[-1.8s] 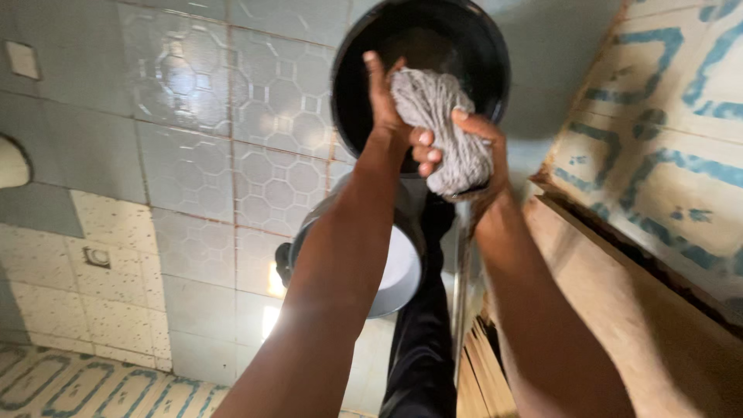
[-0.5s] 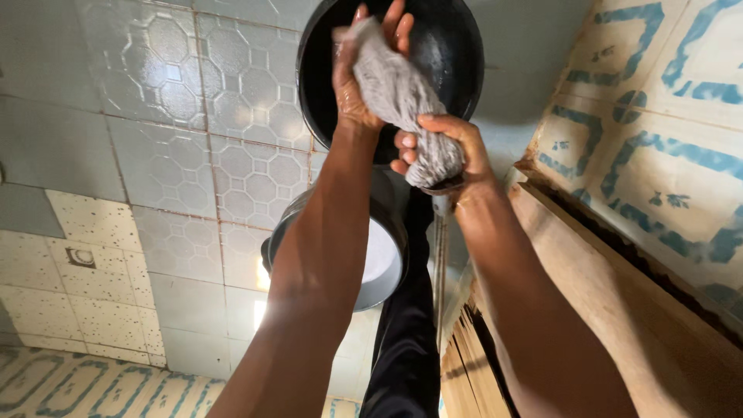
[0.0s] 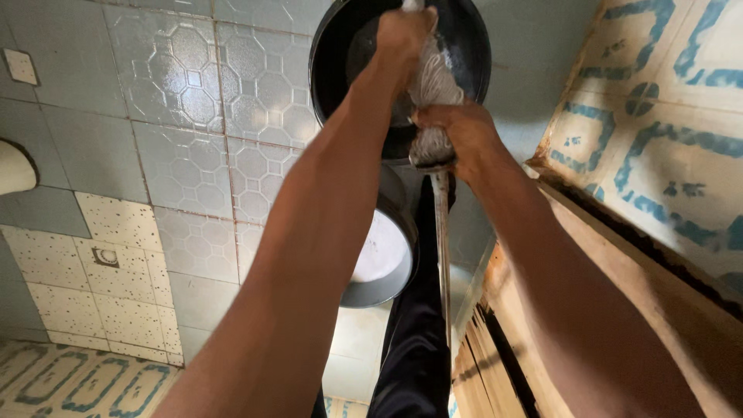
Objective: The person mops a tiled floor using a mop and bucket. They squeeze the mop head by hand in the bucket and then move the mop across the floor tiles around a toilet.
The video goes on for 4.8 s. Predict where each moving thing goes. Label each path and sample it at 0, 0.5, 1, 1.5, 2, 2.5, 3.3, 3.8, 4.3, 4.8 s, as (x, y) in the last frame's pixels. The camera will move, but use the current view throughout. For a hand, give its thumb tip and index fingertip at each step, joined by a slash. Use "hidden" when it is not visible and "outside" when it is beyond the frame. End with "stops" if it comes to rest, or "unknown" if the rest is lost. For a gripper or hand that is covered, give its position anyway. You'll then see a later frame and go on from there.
string mop with metal handle: (435, 163) (429, 165) (431, 189) (430, 198) (440, 169) (376, 266) (270, 338) (275, 376) (127, 314) outside
left hand: (433, 14)/(428, 25) (456, 28)/(443, 27) (456, 24)/(443, 13) (447, 26)/(436, 4) (418, 14)/outside (257, 164)/(257, 136) (177, 331)/(176, 308) outside outside outside
right hand: (419, 112)/(418, 115) (419, 94)/(420, 98) (416, 84)/(416, 93) (419, 88)/(422, 87) (422, 195)/(432, 186) (370, 268)/(379, 292) (264, 358)/(275, 328) outside outside/(234, 411) outside

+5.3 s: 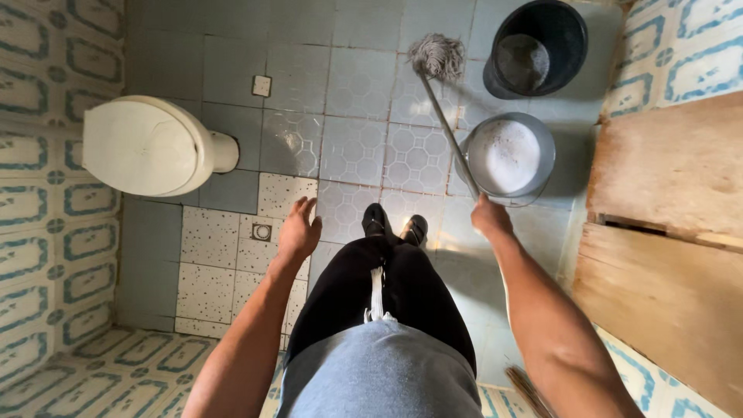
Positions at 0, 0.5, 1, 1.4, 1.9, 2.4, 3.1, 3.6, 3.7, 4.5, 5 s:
string mop with metal handle: (445, 125) (433, 254) (421, 139) (445, 227) (415, 135) (443, 174) (430, 133) (447, 219) (444, 233) (443, 130) (439, 217)
left hand: (318, 219)/(313, 198) (315, 255)/(309, 237) (311, 233)/(305, 213) (325, 234)/(321, 215) (307, 212)/(300, 188) (349, 205)/(345, 180) (347, 207)/(339, 188) (352, 211)/(344, 194) (338, 216)/(331, 200) (345, 212)/(338, 192) (344, 209)/(339, 190)
right hand: (480, 202)/(483, 198) (494, 367)/(498, 334) (463, 211)/(467, 205) (509, 345)/(513, 321) (450, 217)/(452, 222) (486, 292)/(496, 264) (462, 221)/(463, 223) (489, 344)/(496, 323) (485, 360)/(486, 341) (477, 230)/(484, 210) (453, 372)/(468, 353)

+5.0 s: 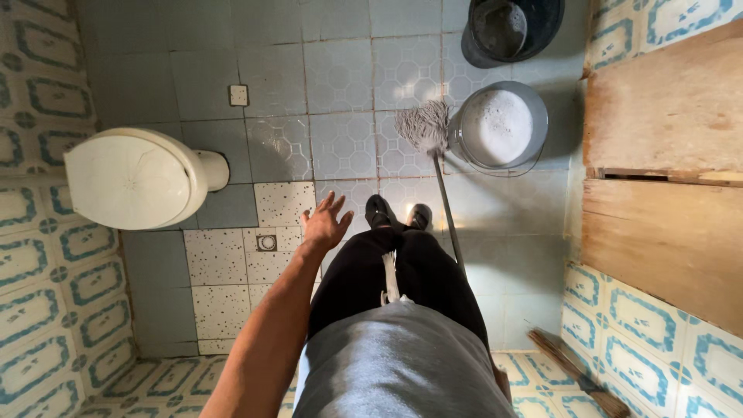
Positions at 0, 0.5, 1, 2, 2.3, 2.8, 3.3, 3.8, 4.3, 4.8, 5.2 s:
string mop with metal handle: (445, 203) (448, 87) (437, 224) (426, 139) (444, 224) (429, 66) (420, 117) (341, 193) (344, 141) (447, 214) (292, 218)
left hand: (351, 214)/(342, 197) (337, 197)/(326, 174) (339, 219)/(329, 204) (338, 202)/(328, 181) (312, 227)/(301, 213) (308, 214)/(295, 195) (319, 232)/(307, 214) (346, 236)/(333, 216) (331, 265)/(314, 251) (413, 225)/(413, 199) (344, 246)/(335, 217)
right hand: (487, 352)/(498, 330) (473, 160)/(478, 155) (496, 348)/(500, 326) (482, 249)/(487, 225) (492, 340)/(497, 318) (457, 141)/(467, 126) (478, 210)/(482, 191) (416, 228)/(406, 212) (421, 197)/(414, 179) (546, 278)/(531, 245) (350, 256)/(343, 237)

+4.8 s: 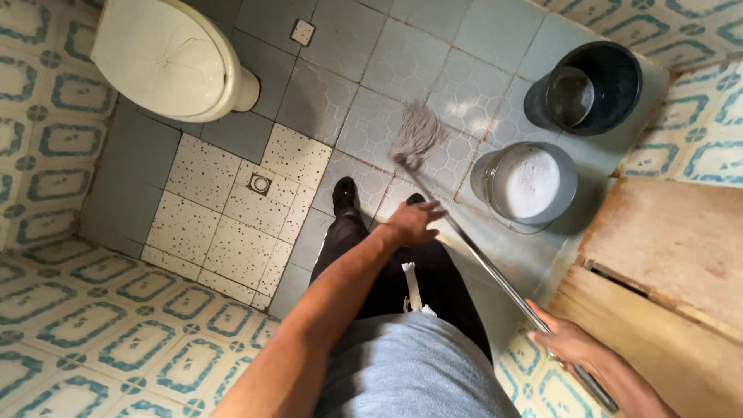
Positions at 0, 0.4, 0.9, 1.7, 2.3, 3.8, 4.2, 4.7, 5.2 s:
string mop with metal handle: (464, 238) (324, 171) (377, 132) (326, 153) (403, 96) (445, 127) (447, 161) (348, 120) (276, 112)
left hand: (433, 233)/(443, 209) (358, 222)/(363, 190) (407, 190)/(408, 177) (278, 209)/(277, 189) (279, 129)/(278, 122) (360, 156)/(354, 142) (419, 224)/(425, 211) (362, 168)/(373, 183) (244, 214)/(235, 211)
right hand: (530, 336)/(527, 301) (366, 233)/(364, 212) (390, 223)/(404, 207) (353, 235)/(359, 214) (400, 190)/(416, 176) (464, 224)/(471, 209) (477, 274)/(486, 252) (360, 177)/(353, 175) (439, 209)/(434, 202)

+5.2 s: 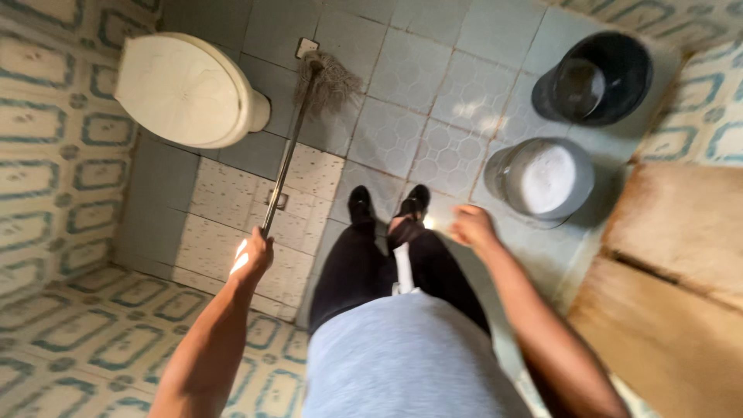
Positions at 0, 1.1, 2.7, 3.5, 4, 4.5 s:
string mop with metal handle: (294, 137) (355, 149) (383, 136) (381, 61) (428, 89) (303, 45)
left hand: (271, 236)/(263, 233) (316, 249)/(327, 213) (372, 246)/(364, 243) (331, 78)/(336, 94) (402, 208)/(403, 195) (265, 90)/(276, 102)
right hand: (458, 216)/(452, 209) (449, 237)/(443, 234) (457, 235)/(453, 231) (478, 263)/(474, 261) (478, 247)/(476, 243) (489, 262)/(485, 260)

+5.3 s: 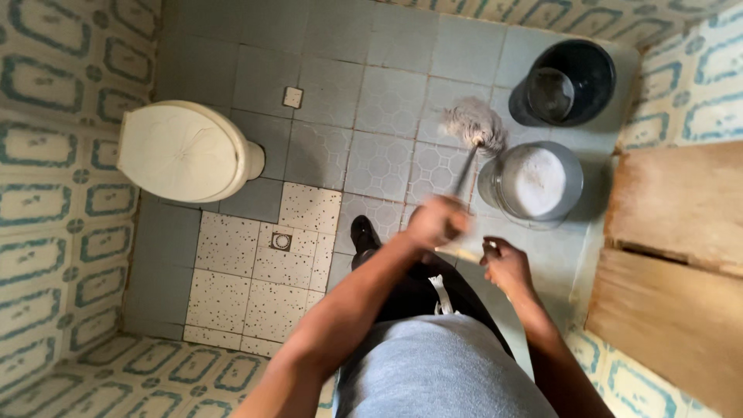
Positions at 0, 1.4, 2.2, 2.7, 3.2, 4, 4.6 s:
string mop with metal handle: (467, 166) (321, 149) (342, 181) (284, 172) (370, 179) (301, 183) (320, 156)
left hand: (456, 233)/(468, 224) (291, 181)/(297, 192) (406, 221)/(392, 211) (336, 191)/(326, 194) (417, 237)/(409, 232) (354, 219)/(350, 214) (285, 276)/(283, 262)
right hand: (487, 250)/(483, 244) (453, 235)/(450, 228) (387, 235)/(383, 226) (326, 244)/(331, 190) (375, 248)/(396, 256) (318, 239)/(334, 242) (393, 192)/(389, 187)

